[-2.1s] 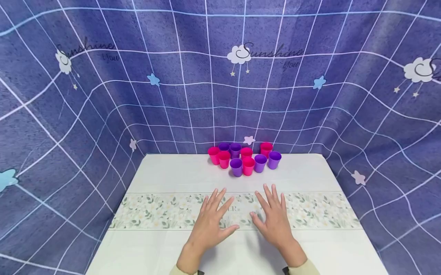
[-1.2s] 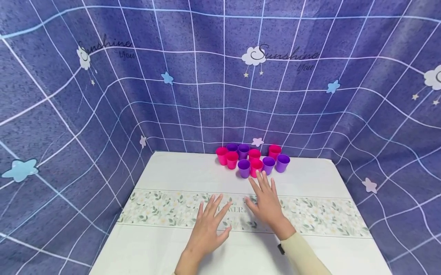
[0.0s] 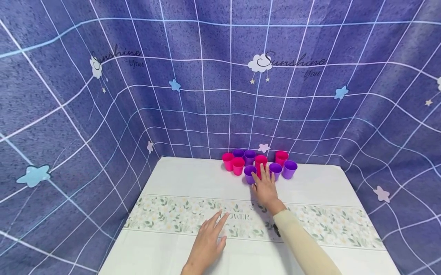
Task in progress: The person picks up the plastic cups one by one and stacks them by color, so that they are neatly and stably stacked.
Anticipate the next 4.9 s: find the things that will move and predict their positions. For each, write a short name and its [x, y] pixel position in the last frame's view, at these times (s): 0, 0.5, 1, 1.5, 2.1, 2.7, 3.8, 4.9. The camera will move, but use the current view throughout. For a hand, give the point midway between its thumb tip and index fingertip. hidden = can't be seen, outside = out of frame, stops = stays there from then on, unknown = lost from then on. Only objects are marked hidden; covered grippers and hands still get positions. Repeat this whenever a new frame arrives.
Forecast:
purple plastic cup: [249, 174] [251, 177] [250, 182] [248, 193] [240, 207] [236, 212] [237, 214] [236, 216]
left hand: [222, 225] [220, 225] [222, 219] [226, 215] [230, 212] [229, 212] [233, 214] [232, 216]
right hand: [248, 179] [247, 184] [245, 188] [241, 196] [232, 206] [228, 209] [267, 178] [268, 180]

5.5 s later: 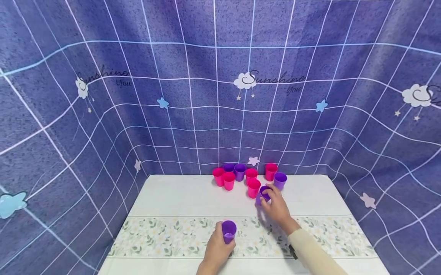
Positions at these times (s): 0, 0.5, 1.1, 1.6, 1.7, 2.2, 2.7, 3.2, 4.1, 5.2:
purple plastic cup: [263, 195] [253, 203] [240, 214] [235, 223] [234, 225] [232, 229] stops
right hand: [258, 197] [249, 202] [235, 210] [227, 221] [225, 224] [222, 231] [228, 225] [248, 206] [264, 186] [269, 182]

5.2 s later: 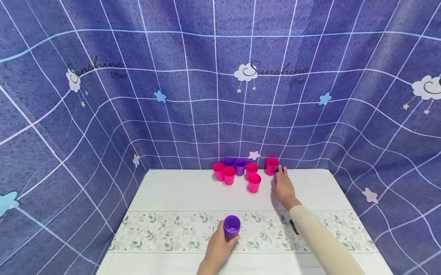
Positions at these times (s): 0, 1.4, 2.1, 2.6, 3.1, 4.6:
purple plastic cup: [278, 173] [276, 190] [258, 199] [248, 207] [241, 217] [234, 225]
right hand: [270, 178] [272, 187] [257, 194] [246, 201] [237, 210] [221, 222]

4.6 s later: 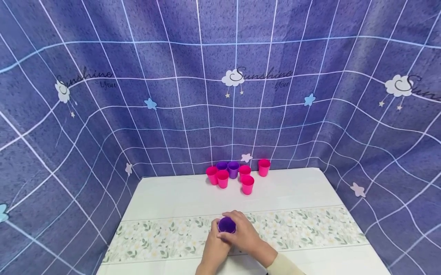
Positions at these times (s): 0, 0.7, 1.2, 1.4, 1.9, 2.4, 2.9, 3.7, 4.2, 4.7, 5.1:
right hand: [215, 225] [216, 219] [221, 209] [222, 204] [222, 195] [225, 182] [226, 173] [226, 168] [225, 169] [224, 171] [226, 165]

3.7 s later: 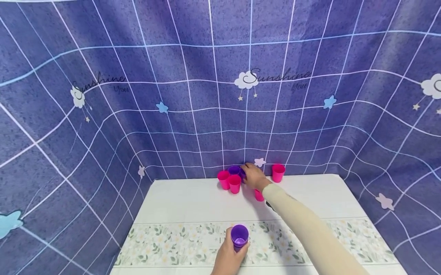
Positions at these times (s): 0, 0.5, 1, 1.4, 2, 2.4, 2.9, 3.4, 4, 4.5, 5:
purple plastic cup: [243, 173] [243, 173] [242, 175] [244, 170] [247, 168] [247, 172] [247, 183] [244, 197] [242, 211] [242, 218] [243, 228]
right hand: [238, 173] [237, 173] [236, 175] [238, 169] [240, 166] [239, 170] [240, 180] [239, 190] [238, 201] [237, 208] [233, 221]

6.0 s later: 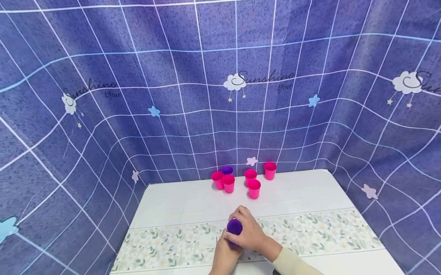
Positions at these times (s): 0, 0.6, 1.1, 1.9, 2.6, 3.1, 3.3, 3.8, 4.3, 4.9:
right hand: [222, 229] [222, 229] [223, 227] [233, 211] [231, 184] [233, 178] [233, 177] [227, 174] [229, 176] [233, 173]

